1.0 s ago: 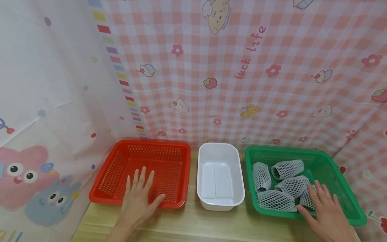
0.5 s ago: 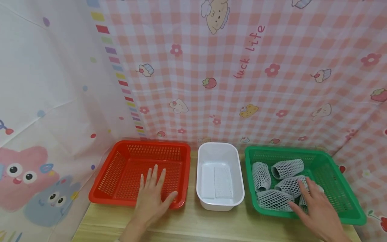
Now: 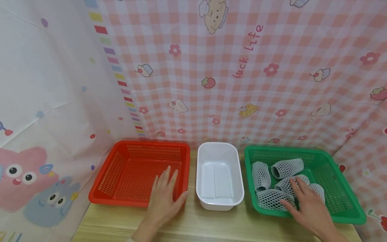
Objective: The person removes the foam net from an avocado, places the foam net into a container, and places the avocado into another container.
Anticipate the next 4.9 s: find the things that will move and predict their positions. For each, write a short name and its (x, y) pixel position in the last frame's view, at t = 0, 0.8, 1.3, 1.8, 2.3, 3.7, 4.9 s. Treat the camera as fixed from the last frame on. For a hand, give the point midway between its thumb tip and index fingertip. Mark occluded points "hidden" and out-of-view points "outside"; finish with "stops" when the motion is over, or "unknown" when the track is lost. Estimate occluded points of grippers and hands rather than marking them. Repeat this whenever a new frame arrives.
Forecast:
white foam net: (273, 200) (273, 200) (273, 200) (268, 198) hidden (269, 193) (269, 198)
left hand: (182, 178) (194, 182) (196, 187) (198, 191) stops
right hand: (280, 186) (267, 187) (264, 190) (263, 192) unknown

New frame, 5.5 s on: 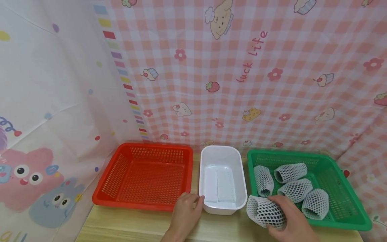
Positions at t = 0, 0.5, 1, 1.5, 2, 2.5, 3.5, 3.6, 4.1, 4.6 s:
dark green avocado: (270, 213) (260, 223) (249, 232) (234, 234) (227, 234) (224, 233) (228, 231) (227, 231) (224, 232) (223, 232)
white foam net: (266, 212) (256, 221) (244, 230) (230, 233) (223, 232) (222, 231) (229, 230) stops
left hand: (201, 196) (199, 202) (198, 213) (202, 219) (204, 223) (205, 224) (212, 224) (213, 224) (216, 225) (221, 226)
right hand: (262, 207) (252, 216) (240, 225) (227, 227) (221, 227) (220, 227) (230, 229) stops

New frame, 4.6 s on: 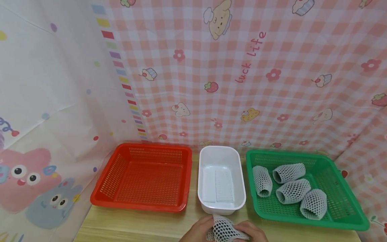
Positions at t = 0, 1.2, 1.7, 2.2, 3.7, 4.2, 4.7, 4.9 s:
dark green avocado: (221, 232) (218, 232) (214, 232) (210, 230) (185, 205) (177, 193) (172, 187) (170, 187)
white foam net: (227, 230) (227, 231) (229, 231) (231, 231) (242, 218) (240, 199) (236, 180) (231, 175)
left hand: (219, 227) (217, 226) (215, 225) (210, 224) (184, 204) (177, 192) (172, 186) (171, 185)
right hand: (230, 227) (234, 232) (236, 230) (236, 229) (249, 217) (246, 200) (240, 183) (237, 179)

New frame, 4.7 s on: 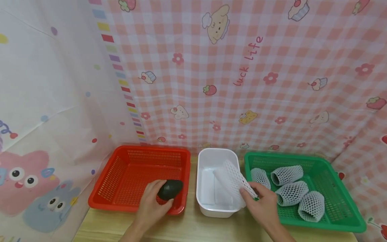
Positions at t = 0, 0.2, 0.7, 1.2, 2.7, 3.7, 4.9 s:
dark green avocado: (171, 190) (169, 189) (168, 189) (168, 189) (168, 191) (168, 194) (168, 198)
white foam net: (234, 182) (230, 177) (224, 170) (222, 168) (209, 185) stops
left hand: (170, 188) (169, 187) (168, 185) (169, 186) (168, 188) (168, 193) (167, 195)
right hand: (238, 185) (235, 181) (229, 174) (224, 172) (251, 165) (257, 171) (259, 177)

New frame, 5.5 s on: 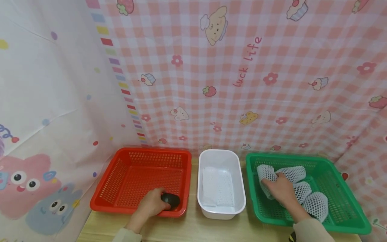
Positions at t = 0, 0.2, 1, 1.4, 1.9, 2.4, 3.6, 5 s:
dark green avocado: (267, 179) (268, 178) (268, 178) (269, 180) (266, 189) (258, 204) (235, 231) (224, 236)
white foam net: (266, 177) (267, 176) (267, 176) (266, 178) (264, 186) (256, 202) (232, 229) (222, 235)
left hand: (168, 195) (168, 195) (166, 184) (166, 180) (169, 179) (175, 186) (191, 210) (203, 227)
right hand: (266, 173) (267, 173) (265, 172) (265, 175) (261, 182) (251, 196) (230, 225) (221, 231)

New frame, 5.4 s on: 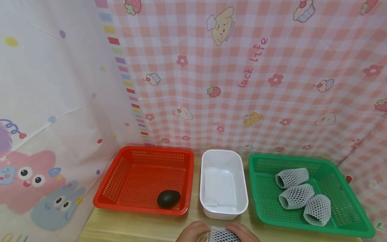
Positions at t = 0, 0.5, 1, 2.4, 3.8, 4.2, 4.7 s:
dark green avocado: (225, 236) (227, 236) (225, 236) (219, 235) (212, 235) (209, 233) (205, 232)
white foam net: (223, 235) (228, 235) (228, 235) (228, 234) (232, 235) (236, 235) (238, 234)
left hand: (207, 228) (211, 229) (216, 231) (221, 231) (215, 230) (210, 228) (206, 227)
right hand: (223, 231) (229, 231) (229, 231) (234, 233) (240, 233) (244, 232) (249, 231)

